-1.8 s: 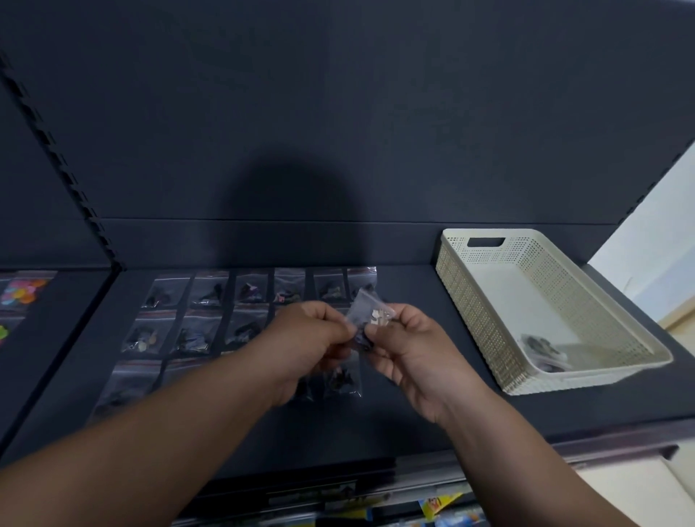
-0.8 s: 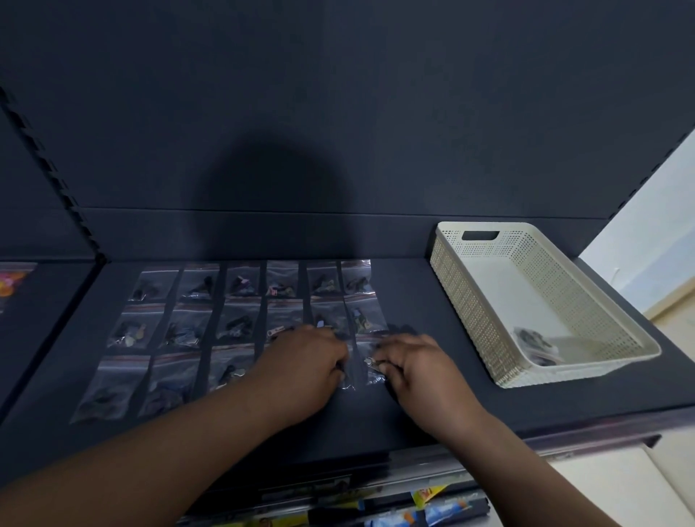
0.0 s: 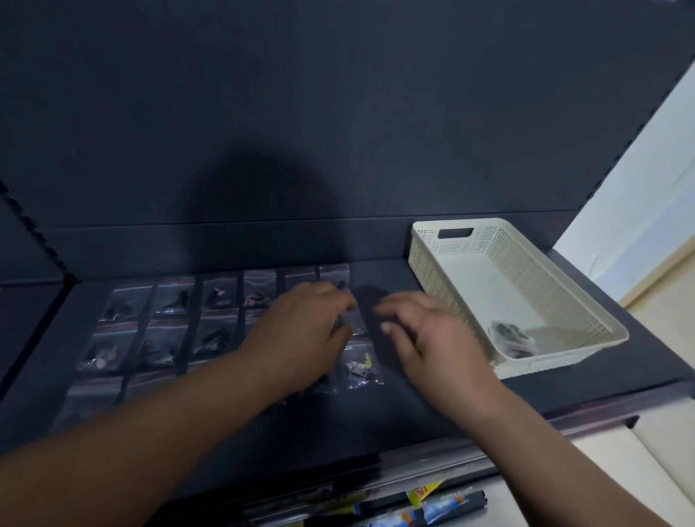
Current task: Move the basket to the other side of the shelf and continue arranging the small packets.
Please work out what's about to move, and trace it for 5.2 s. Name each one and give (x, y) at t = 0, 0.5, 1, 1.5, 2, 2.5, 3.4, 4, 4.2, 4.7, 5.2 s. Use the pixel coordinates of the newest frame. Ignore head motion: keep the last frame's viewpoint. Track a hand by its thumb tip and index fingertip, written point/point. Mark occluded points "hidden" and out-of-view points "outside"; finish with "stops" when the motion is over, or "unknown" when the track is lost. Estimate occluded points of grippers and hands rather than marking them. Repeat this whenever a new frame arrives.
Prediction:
small clear packet with white metal pieces: hidden hidden (506, 331) (521, 270) (398, 338) (284, 434) (219, 430) (11, 496) (17, 489) (8, 509) (17, 517)
small clear packet with dark and copper pieces: hidden hidden (504, 332) (512, 273) (369, 338) (229, 446) (191, 457) outside outside outside outside
left hand: (353, 322)/(360, 301) (486, 301)/(481, 279) (490, 296)/(482, 282) (487, 286)/(485, 256) (379, 328)/(393, 325) (273, 427)/(262, 415) (220, 434)/(226, 419) (3, 495)/(11, 487) outside outside outside
right hand: (387, 325)/(375, 313) (511, 326)/(501, 292) (507, 339)/(495, 323) (510, 284)/(506, 262) (387, 354)/(382, 317) (278, 457)/(275, 408) (226, 442)/(227, 392) (66, 479)/(55, 454) (56, 479)/(56, 456) (52, 497)/(57, 460) (33, 453)/(59, 434)

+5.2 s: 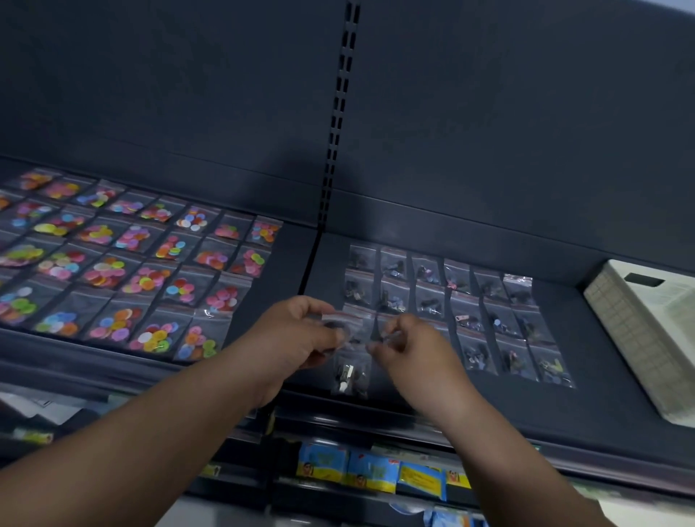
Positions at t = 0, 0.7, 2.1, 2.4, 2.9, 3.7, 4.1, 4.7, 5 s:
cream plastic basket: (655, 335) (655, 335) (655, 335) (655, 335) (655, 335) (672, 353) outside outside outside
small clear packet with dark and copper pieces: (342, 329) (389, 324) (393, 380) (396, 389) stops
small clear packet with dark blue pieces: hidden hidden hidden hidden hidden (681, 403) (685, 395) outside outside
left hand: (349, 336)/(344, 315) (393, 342)/(385, 337) (368, 371)/(372, 368) (383, 353)/(391, 342) (540, 331)/(536, 316) (665, 328)/(669, 332) (684, 323)/(682, 320) (682, 327)/(678, 332) outside
right hand: (365, 341)/(379, 336) (387, 332)/(390, 326) (399, 379)/(391, 372) (414, 368)/(409, 352) (562, 360)/(560, 330) outside outside/(675, 345) outside outside

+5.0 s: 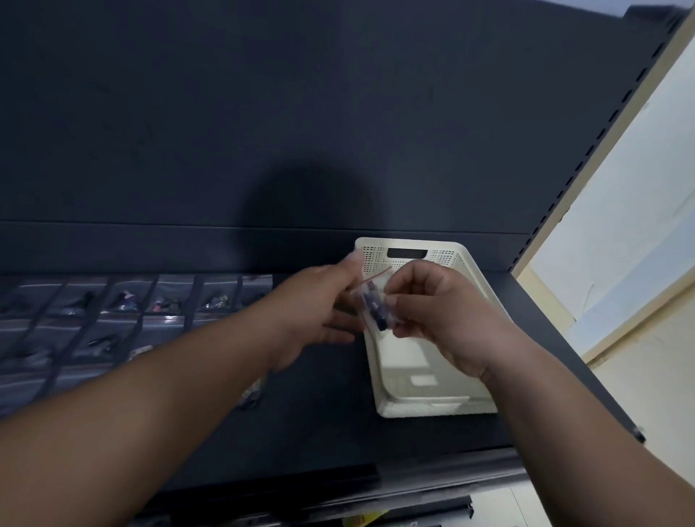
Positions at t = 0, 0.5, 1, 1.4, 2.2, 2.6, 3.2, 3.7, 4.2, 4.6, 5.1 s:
small clear packet with dark blue pieces: (376, 308) (147, 364) outside outside outside outside (41, 462) (38, 476) stops
small clear packet with pink and gold pieces: (374, 301) (142, 343) outside outside outside outside outside outside outside outside (106, 438)
left hand: (365, 258)/(379, 290) (156, 350)/(137, 355) outside outside outside outside outside outside outside outside outside
right hand: (381, 302)/(387, 293) (122, 377)/(148, 337) outside outside outside outside (59, 448)/(32, 445) (18, 438)/(23, 424) outside outside (111, 421)/(95, 423)

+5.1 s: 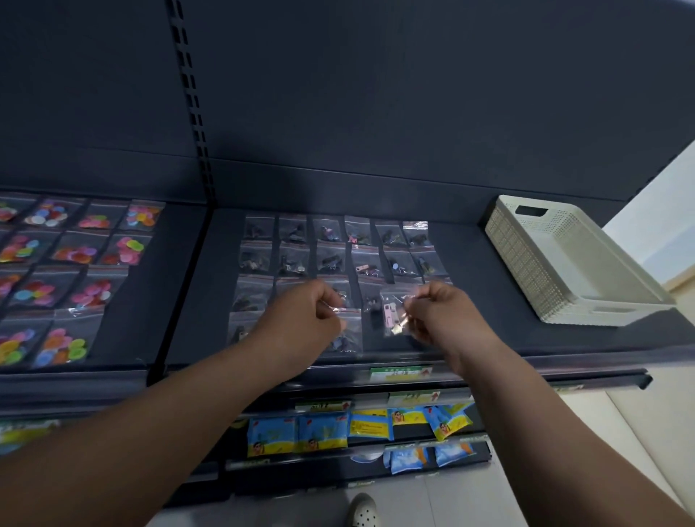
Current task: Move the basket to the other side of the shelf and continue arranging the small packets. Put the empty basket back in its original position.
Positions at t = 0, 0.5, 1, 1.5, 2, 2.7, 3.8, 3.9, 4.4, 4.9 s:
cream plastic basket: (570, 262) (570, 262) (570, 262) (570, 262) (570, 262) (571, 264) (589, 279) (603, 294) outside outside
small clear packet with pink and gold pieces: (396, 314) (386, 334) (383, 335) (385, 337) (385, 337) hidden hidden hidden hidden hidden
left hand: (346, 318)/(344, 309) (350, 330)/(360, 326) (352, 342)/(360, 333) (369, 325)/(376, 299) (464, 269)/(463, 251) (548, 237)/(532, 215) (583, 206)/(576, 193) (591, 217)/(585, 218) outside outside
right hand: (406, 301)/(405, 299) (398, 325)/(391, 317) (383, 333)/(380, 331) (410, 324)/(407, 310) (544, 285)/(542, 274) (615, 292)/(637, 295) outside/(688, 310) outside outside unknown

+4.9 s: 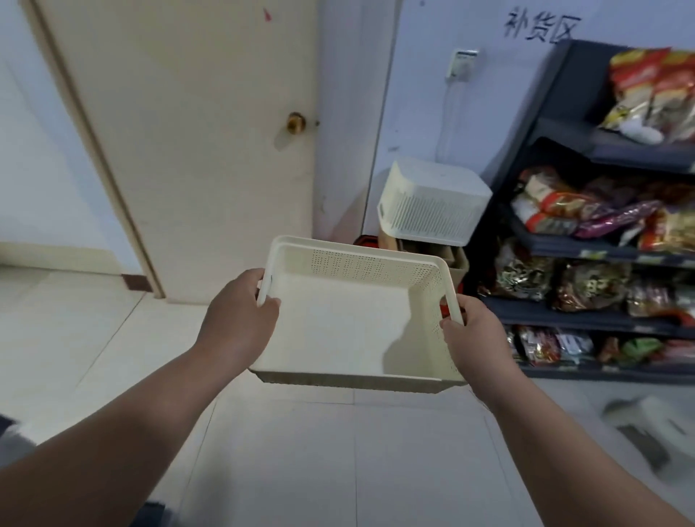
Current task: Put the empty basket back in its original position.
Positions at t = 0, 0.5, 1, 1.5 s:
cream plastic basket: (356, 315) (426, 246) (444, 190) (456, 162)
left hand: (271, 291)/(276, 272) (375, 218)/(381, 209) (408, 164)/(412, 160) (429, 141)/(425, 138)
right hand: (450, 318)/(440, 295) (493, 255)/(485, 242) (498, 194)/(492, 187) (504, 154)/(498, 150)

